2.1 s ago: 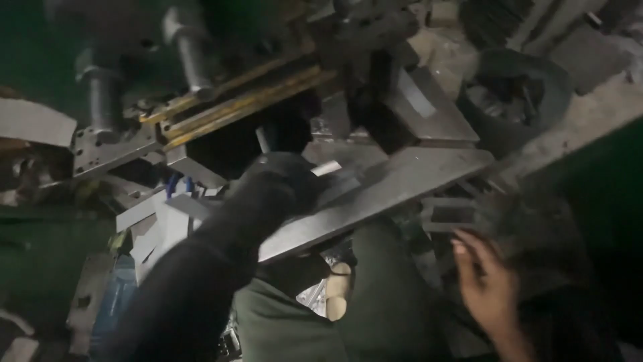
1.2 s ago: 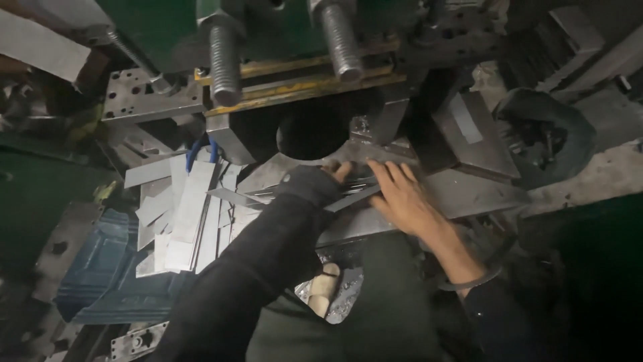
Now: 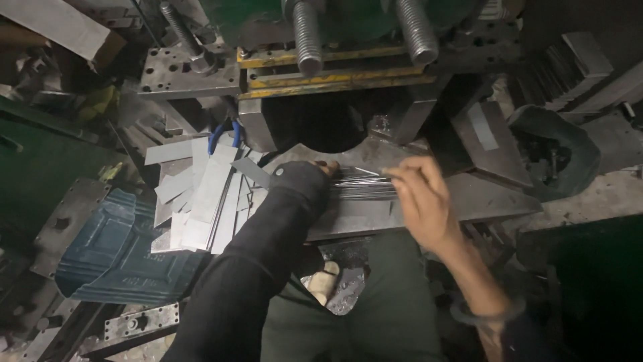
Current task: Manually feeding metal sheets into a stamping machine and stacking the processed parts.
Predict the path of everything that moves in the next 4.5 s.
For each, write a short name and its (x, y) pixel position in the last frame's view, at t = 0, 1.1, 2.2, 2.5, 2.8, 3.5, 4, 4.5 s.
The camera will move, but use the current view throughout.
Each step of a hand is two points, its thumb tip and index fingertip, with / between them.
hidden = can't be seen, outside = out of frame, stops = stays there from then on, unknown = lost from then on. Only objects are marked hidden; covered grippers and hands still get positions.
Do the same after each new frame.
stack of thin metal strips: (342, 185) (347, 179) (311, 186) (315, 189) (329, 189) (327, 195) (327, 190) (330, 197)
left hand: (345, 164)/(330, 168) (332, 195)/(326, 172) (245, 195)/(242, 191) (256, 198)/(260, 193) (304, 178)/(297, 173) (265, 215)/(272, 209) (272, 225)/(269, 213) (277, 213)/(276, 215)
right hand: (397, 185)/(384, 182) (362, 198)/(362, 167) (356, 205)/(356, 172) (357, 205)/(356, 168) (361, 205)/(363, 171) (369, 211)/(368, 178) stops

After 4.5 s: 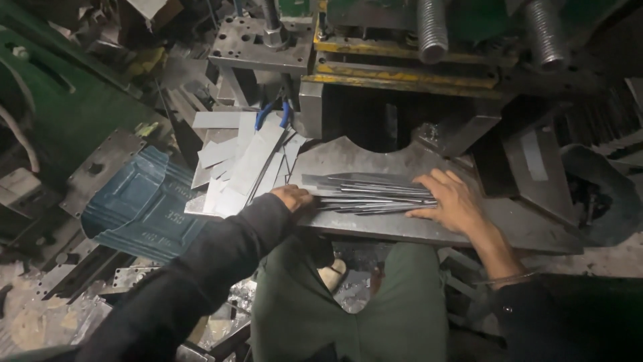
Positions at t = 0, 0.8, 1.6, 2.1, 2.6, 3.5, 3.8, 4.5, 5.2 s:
stack of thin metal strips: (369, 195) (380, 191) (408, 197) (409, 201) (400, 197) (405, 195) (396, 197) (406, 197) (406, 199)
left hand: (312, 200)/(309, 201) (352, 216)/(330, 160) (383, 216)/(371, 173) (378, 224)/(372, 156) (424, 232)/(434, 168) (371, 207)/(375, 205) (377, 223)/(381, 220) (394, 198)/(401, 184) (382, 220)/(368, 160)
right hand: (409, 220)/(413, 185) (417, 214)/(429, 180) (437, 221)/(447, 188) (421, 222)/(441, 183) (411, 226)/(430, 189) (422, 221)/(451, 165) (432, 225)/(439, 171) (438, 229)/(439, 190) (438, 231)/(440, 197)

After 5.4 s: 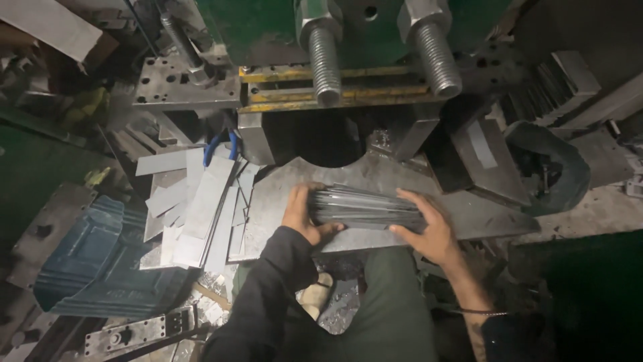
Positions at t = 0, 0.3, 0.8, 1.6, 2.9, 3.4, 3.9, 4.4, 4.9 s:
stack of thin metal strips: (364, 208) (351, 205) (343, 201) (350, 203) (340, 203) (339, 205) (343, 201) (347, 199) (342, 207)
flat gray metal strip: hidden hidden hidden hidden (143, 308) (204, 203) stops
left hand: (343, 230)/(325, 186) (341, 228)/(319, 179) (332, 233)/(313, 163) (340, 230)/(332, 192) (169, 323)/(149, 314) (249, 195)/(222, 176) (301, 198)/(298, 182) (328, 223)/(316, 184) (331, 230)/(317, 187)
right hand: (391, 230)/(396, 191) (373, 228)/(376, 182) (364, 227)/(361, 186) (363, 224)/(365, 180) (361, 222)/(360, 182) (359, 223)/(359, 186) (360, 227)/(374, 168) (363, 216)/(363, 182) (359, 225)/(357, 189)

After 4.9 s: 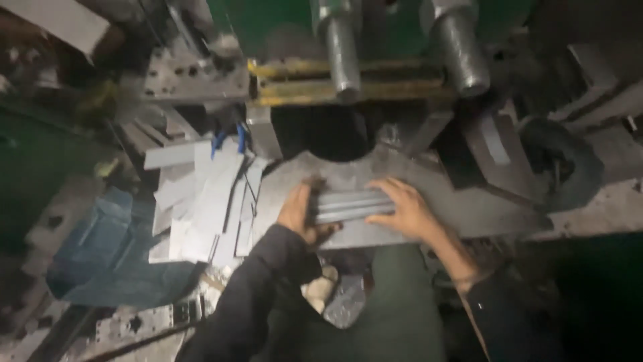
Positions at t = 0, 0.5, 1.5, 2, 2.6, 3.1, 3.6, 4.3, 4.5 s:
left hand: (341, 230)/(327, 186) (350, 220)/(338, 184) (347, 204)/(344, 201) (204, 204)/(198, 209) (363, 242)/(346, 181) (363, 235)/(345, 181) (354, 228)/(341, 192) (353, 228)/(343, 197) (353, 230)/(339, 180)

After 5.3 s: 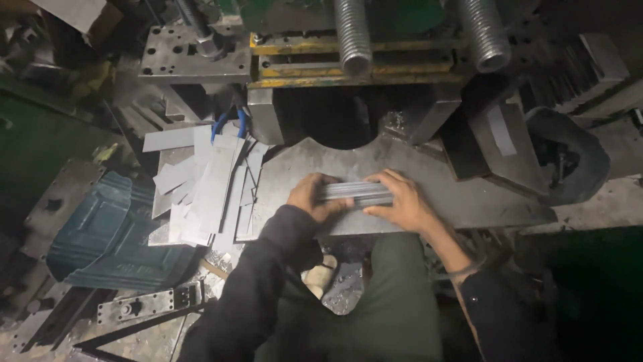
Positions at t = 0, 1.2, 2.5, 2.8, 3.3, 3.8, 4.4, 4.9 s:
flat gray metal strip: hidden hidden hidden hidden (304, 199) (276, 201) (213, 184) (216, 179)
left hand: (351, 208)/(336, 184) (332, 200)/(320, 175) (318, 196)/(317, 192) (322, 195)/(319, 189) (285, 208)/(279, 197) (269, 202)/(274, 198) (190, 214)/(195, 207) (306, 227)/(266, 182)

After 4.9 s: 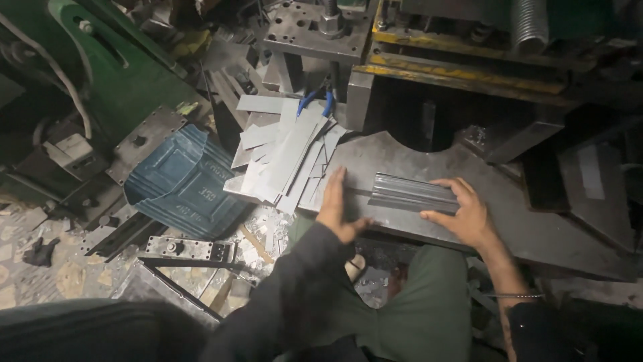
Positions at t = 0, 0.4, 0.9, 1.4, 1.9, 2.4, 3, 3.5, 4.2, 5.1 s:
stack of thin metal strips: (413, 195) (418, 198) (418, 198) (419, 199) (423, 193) (423, 192) (422, 198) (429, 187) (428, 180) (434, 185)
left hand: (368, 218)/(343, 166) (396, 217)/(376, 165) (391, 217)/(388, 160) (395, 218)/(399, 185) (396, 209)/(406, 177) (401, 211)/(409, 177) (410, 217)/(411, 179) (417, 201)/(416, 172) (435, 208)/(429, 165) (443, 206)/(451, 176)
right hand: (424, 219)/(432, 187) (423, 220)/(432, 186) (425, 222)/(436, 180) (428, 220)/(438, 193) (476, 194)/(494, 163) (447, 218)/(443, 203) (444, 219)/(441, 206) (444, 207)/(450, 175) (540, 173)/(586, 163) (528, 176)/(578, 177)

